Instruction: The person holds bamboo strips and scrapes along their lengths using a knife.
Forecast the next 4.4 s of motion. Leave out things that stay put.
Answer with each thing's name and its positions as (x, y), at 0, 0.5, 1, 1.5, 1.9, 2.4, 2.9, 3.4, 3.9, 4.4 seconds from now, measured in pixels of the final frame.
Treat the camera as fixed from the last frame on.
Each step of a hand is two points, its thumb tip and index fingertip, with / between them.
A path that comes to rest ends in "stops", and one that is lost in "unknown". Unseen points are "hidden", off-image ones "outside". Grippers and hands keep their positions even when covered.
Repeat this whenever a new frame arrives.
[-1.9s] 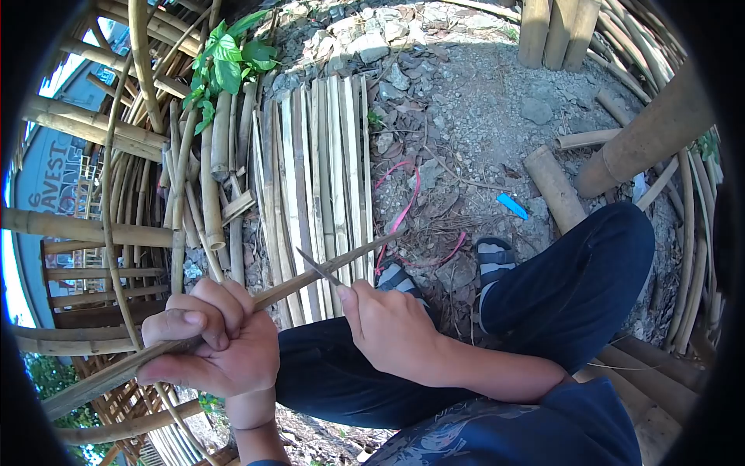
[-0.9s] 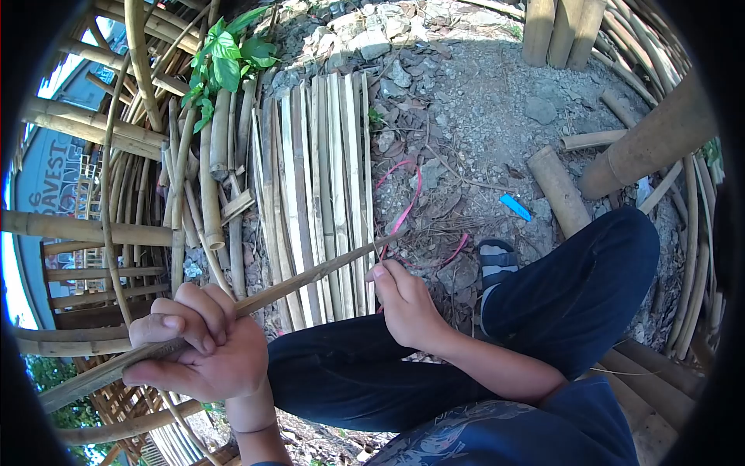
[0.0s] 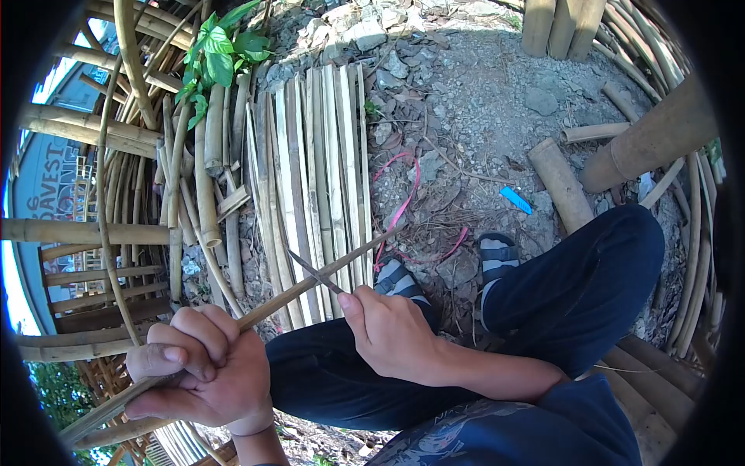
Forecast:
long flat bamboo strip: (274, 303) (272, 307) (271, 304) (271, 300) (272, 300) (267, 290) (264, 285) stops
knife with green handle: (331, 284) (339, 270) (355, 256) (372, 252) (387, 247) (358, 257) (360, 255) (372, 250) (360, 252) (386, 239)
right hand: (348, 298)/(364, 314) (352, 282)/(366, 300) (365, 270)/(379, 289) (384, 263)/(389, 282) (390, 253)/(394, 272) (372, 269)/(378, 285) (373, 267)/(379, 281) (379, 258)/(382, 274) (370, 262)/(378, 281) (393, 246)/(395, 263)

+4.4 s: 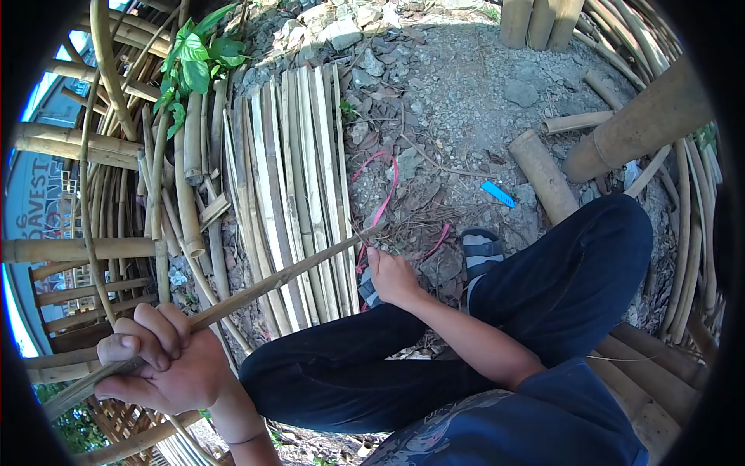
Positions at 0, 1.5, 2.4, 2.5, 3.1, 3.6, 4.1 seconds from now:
long flat bamboo strip: (231, 304) (214, 279) (218, 274) (216, 274) (215, 275) (215, 274) (210, 272)
knife with green handle: (364, 241) (372, 233) (369, 240) (381, 236) (371, 238) (380, 234) (390, 227)
left hand: (100, 395)/(132, 349) (81, 341)/(112, 301) (82, 334)/(108, 296) (81, 336)/(107, 294) (82, 334)/(108, 294) (82, 330)/(103, 288) (80, 324)/(105, 285)
right hand: (372, 248)/(375, 265) (376, 235)/(379, 248) (381, 245)/(383, 256) (385, 238)/(386, 250) (378, 241)/(380, 254) (391, 235)/(392, 253) (391, 229)/(383, 251)

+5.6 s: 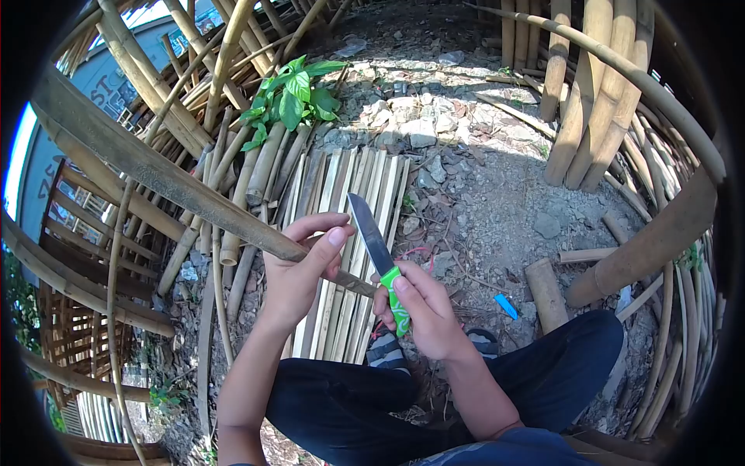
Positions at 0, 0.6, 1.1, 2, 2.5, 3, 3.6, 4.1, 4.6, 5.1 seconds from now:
long flat bamboo strip: (239, 221) (234, 210) (221, 205) (214, 153) (209, 102) outside (459, 95) (476, 144) (468, 176) (459, 194)
knife with green handle: (383, 262) (369, 270) (363, 261) (416, 261) (419, 193) (511, 107) (543, 178) (493, 187) (478, 198) (536, 140)
left hand: (334, 225)/(343, 219) (343, 228)/(342, 244) (335, 226)/(339, 243) (239, 230)/(292, 192) (274, 209)/(313, 206) (234, 91)/(310, 122) (364, 231)/(357, 278) (375, 257)/(359, 296) (377, 263)/(356, 299) (371, 270)/(346, 307)
right hand: (401, 277)/(377, 281) (384, 283)/(367, 294) (382, 276)/(367, 289) (430, 261)/(402, 278) (434, 192)/(397, 221) (497, 128)/(498, 137) (559, 194)/(554, 196) (500, 197)/(519, 201) (486, 203)/(503, 211) (540, 154)/(549, 169)

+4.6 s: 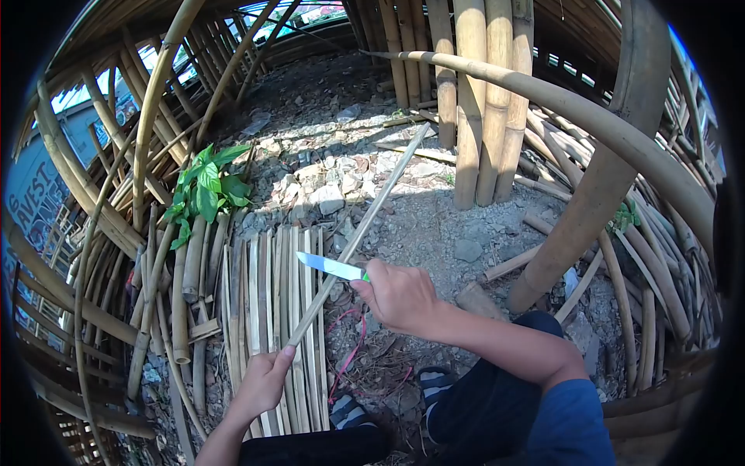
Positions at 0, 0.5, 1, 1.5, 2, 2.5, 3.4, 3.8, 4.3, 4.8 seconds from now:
long flat bamboo strip: (349, 248) (346, 266) (350, 255) (345, 262) (359, 268) (339, 263) (341, 261) (342, 263) (346, 259) (348, 264)
knife with green handle: (352, 273) (407, 193) (412, 196) (384, 233) (449, 189) (358, 285) (388, 213) (364, 257) (357, 271) (370, 250)
left hand: (287, 346)/(282, 379) (286, 353)/(278, 387) (282, 354)/(279, 392) (283, 353)/(279, 390) (284, 367)/(275, 401) (284, 354)/(274, 383) (282, 356)/(279, 390) stops
right hand: (358, 275)/(382, 274) (412, 206)/(429, 214) (416, 205)/(432, 212) (390, 240)/(408, 240) (451, 192)/(461, 206) (362, 292)/(383, 291) (387, 230)/(407, 236) (368, 264)/(388, 264) (360, 279)/(382, 276) (375, 258)/(396, 257)

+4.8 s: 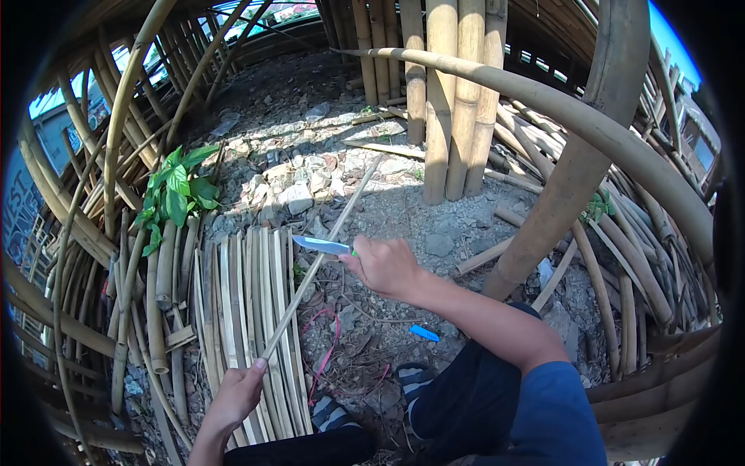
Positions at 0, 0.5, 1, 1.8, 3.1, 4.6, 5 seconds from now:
long flat bamboo strip: (317, 263) (316, 267) (313, 279) (291, 273) (328, 263) (317, 264) (320, 267)
knife with green handle: (339, 248) (371, 199) (382, 188) (382, 207) (320, 289) (331, 271) (334, 262)
left hand: (260, 359)/(260, 394) (258, 363)/(256, 401) (261, 364)/(256, 401) (259, 355)/(254, 381) (269, 356)/(270, 373) (259, 358)/(259, 380) (261, 358)/(261, 380)
right hand: (344, 255)/(365, 254) (375, 210)/(392, 213) (381, 209)/(398, 210) (381, 220)/(401, 224) (318, 296)/(347, 294) (331, 278)/(354, 275) (336, 269)/(360, 271)

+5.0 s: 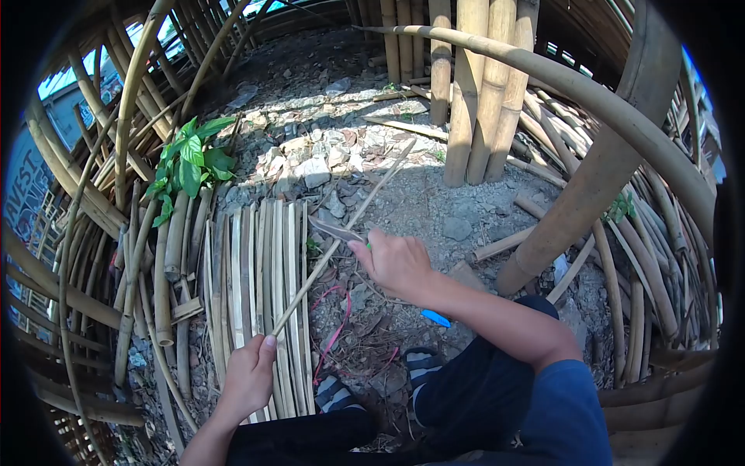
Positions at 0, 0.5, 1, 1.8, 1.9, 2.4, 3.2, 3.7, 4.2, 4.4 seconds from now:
long flat bamboo strip: (338, 242) (326, 237) (331, 246) (324, 236) (319, 240) (336, 239) (328, 241) (327, 239) (330, 243) (336, 240)
knife with green handle: (353, 238) (382, 188) (375, 218) (450, 153) (428, 164) (330, 272) (358, 224) (357, 221) (366, 216) (343, 257)
left hand: (269, 337)/(267, 359) (259, 335)/(263, 359) (258, 346)/(262, 369) (254, 339)/(258, 367) (252, 337)/(257, 367) (263, 337)/(268, 364) stops
right hand: (355, 245)/(379, 249) (382, 200)/(404, 209) (379, 218)/(402, 224) (451, 152)/(455, 176) (431, 168)/(451, 186) (330, 282)/(354, 282) (359, 234)/(383, 241) (360, 229)/(383, 233) (369, 226)/(392, 232) (346, 265)/(371, 265)

